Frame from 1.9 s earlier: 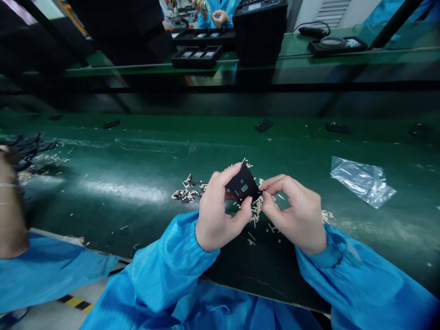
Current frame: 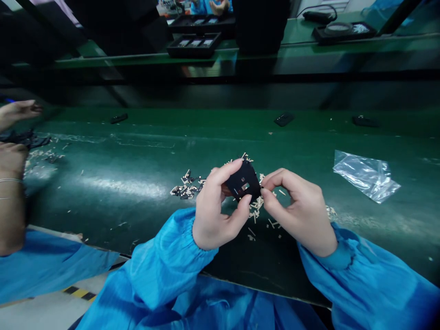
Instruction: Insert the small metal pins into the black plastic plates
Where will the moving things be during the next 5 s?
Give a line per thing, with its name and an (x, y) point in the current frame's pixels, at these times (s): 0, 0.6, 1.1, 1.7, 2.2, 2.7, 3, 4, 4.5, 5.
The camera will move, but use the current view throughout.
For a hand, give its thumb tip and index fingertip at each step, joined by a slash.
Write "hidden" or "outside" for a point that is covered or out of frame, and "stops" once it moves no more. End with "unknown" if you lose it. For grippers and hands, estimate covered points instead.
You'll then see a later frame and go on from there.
black plastic plate: (243, 182) (244, 181) (247, 187) (251, 184) (248, 183) (251, 186) (254, 189) (250, 176) (290, 139) (318, 113)
black plastic plate: (283, 119) (283, 119) (283, 119) (283, 119) (283, 119) (283, 119) (283, 119) (283, 119) (288, 122) (291, 123)
left hand: (250, 199)/(240, 162) (247, 194)/(237, 158) (242, 193)/(237, 168) (254, 194)/(247, 157) (255, 191)/(241, 160) (257, 191)/(242, 167) (259, 192)/(245, 170) (246, 184)/(223, 154) (239, 173)/(234, 162) (241, 173)/(244, 168)
right hand: (265, 191)/(267, 198) (270, 195)/(271, 203) (265, 202)/(268, 211) (257, 201)/(266, 209) (259, 194)/(268, 204) (264, 189)/(267, 202) (270, 189)/(268, 201) (259, 178)/(260, 184) (311, 121)/(315, 115) (333, 127)/(334, 122)

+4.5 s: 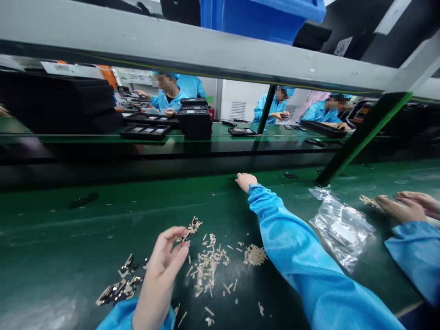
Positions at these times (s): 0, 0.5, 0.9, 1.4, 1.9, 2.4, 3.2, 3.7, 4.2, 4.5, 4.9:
black plastic plate: (229, 208) (249, 190) stops
black plastic plate: (239, 182) (232, 185) (225, 188) (160, 216) (167, 220) (184, 227) (200, 248) (196, 238) stops
small metal pin: hidden hidden hidden hidden (188, 231) (210, 235) (213, 232) (207, 235) (204, 240) (203, 239) (204, 242)
left hand: (186, 241)/(183, 230) (188, 241)/(191, 234) (191, 233)/(185, 217) (160, 226)/(146, 220) (172, 230)/(163, 220) (188, 236)/(186, 235) (200, 255)/(206, 248) (204, 243)/(208, 245) (201, 245)/(204, 250) stops
right hand: (237, 182)/(239, 178) (250, 185)/(251, 181) (231, 189)/(228, 188) (194, 241)/(193, 239) (192, 234)/(193, 234) (210, 238)/(217, 234) (215, 234)/(219, 233) (211, 236)/(212, 241) (210, 244)/(203, 248) (218, 237)/(215, 244) (210, 243)/(206, 243)

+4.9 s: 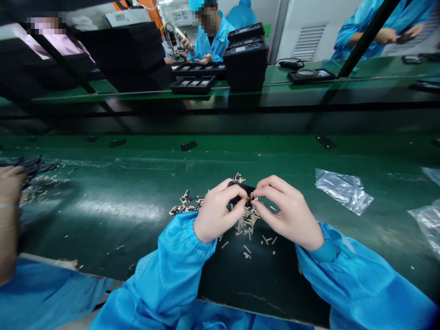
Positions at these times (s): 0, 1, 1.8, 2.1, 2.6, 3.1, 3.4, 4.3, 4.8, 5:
black plastic plate: (241, 192) (238, 201) (237, 193) (241, 199) (240, 199) (238, 197) (238, 197) stops
small metal pin: (250, 197) (247, 203) (261, 193) (261, 196) (259, 197) (255, 199) (255, 198) hidden hidden hidden
left hand: (243, 200)/(246, 204) (242, 204)/(242, 208) (239, 198)/(233, 195) (243, 203)/(237, 203) (242, 203)/(237, 202) (238, 200)/(233, 202) (238, 202)/(234, 203) (238, 202)/(237, 203) (238, 200)/(236, 204) (239, 201)/(240, 202)
right hand: (256, 200)/(252, 199) (258, 204)/(252, 206) (267, 194)/(270, 197) (266, 197)/(268, 202) (264, 200)/(265, 206) (262, 203)/(262, 209) (262, 203)/(260, 210) (257, 200)/(261, 205) (260, 203)/(263, 209) (261, 207)/(263, 212)

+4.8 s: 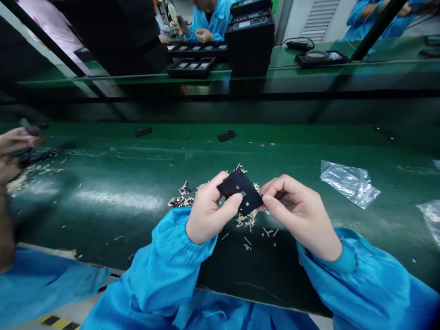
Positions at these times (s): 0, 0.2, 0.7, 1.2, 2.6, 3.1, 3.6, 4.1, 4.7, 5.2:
black plastic plate: (241, 192) (240, 194) (242, 199) (243, 201) (245, 192) (246, 192) (250, 196) (253, 197) (243, 191) (242, 189)
left hand: (241, 193)/(238, 197) (241, 195)/(242, 195) (241, 202)/(248, 199) (242, 200)/(243, 198) (248, 189)/(241, 190) (248, 189)/(244, 191) (250, 192)/(250, 197) (251, 192)/(251, 202) (244, 191)/(242, 190) (241, 188)/(239, 189)
right hand: (264, 196)/(267, 202) (265, 201)/(267, 206) (264, 209)/(268, 215) (261, 209)/(264, 212) (262, 197)/(267, 207) (266, 193)/(269, 206) (272, 191)/(269, 205) (277, 193)/(271, 206) (266, 194)/(270, 206) (275, 191)/(273, 209)

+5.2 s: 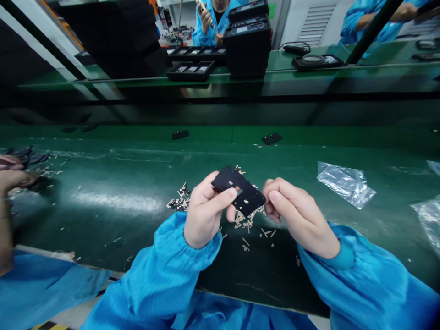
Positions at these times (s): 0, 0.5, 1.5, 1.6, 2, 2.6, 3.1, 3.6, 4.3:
black plastic plate: (239, 190) (246, 174) (263, 139) stops
small metal pin: hidden hidden hidden hidden hidden (224, 174) (227, 173) (238, 177) (234, 175)
left hand: (238, 189)/(236, 190) (234, 177)/(231, 164) (226, 174)/(229, 178) (225, 172)/(228, 175) (220, 171)/(225, 167) (220, 171)/(223, 172) (226, 172)/(225, 173) (236, 179)/(234, 179) (231, 175)/(230, 176)
right hand: (270, 191)/(269, 209) (263, 173)/(267, 183) (247, 185)/(246, 183) (248, 190)/(246, 187) (250, 190)/(247, 190) (243, 196)/(237, 186) (243, 188)/(232, 174) (244, 175)/(234, 173) (238, 175)/(232, 171)

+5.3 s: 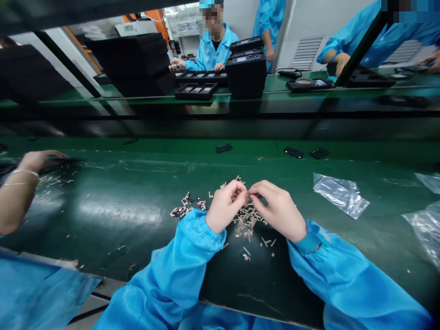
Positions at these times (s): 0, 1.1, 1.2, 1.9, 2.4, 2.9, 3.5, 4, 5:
left hand: (244, 192)/(244, 194) (250, 200)/(246, 199) (253, 199)/(248, 199) (247, 193)/(245, 199) (245, 198)/(247, 205) (243, 196)/(245, 202) (245, 197)/(248, 203) (242, 194)/(243, 201) (247, 193)/(246, 199)
right hand: (253, 193)/(248, 196) (251, 200)/(247, 200) (252, 198)/(249, 200) (252, 196)/(250, 198) (255, 198)/(250, 202) (260, 197)/(253, 199) (256, 197)/(253, 202) (260, 194)/(258, 201) (268, 175)/(266, 178)

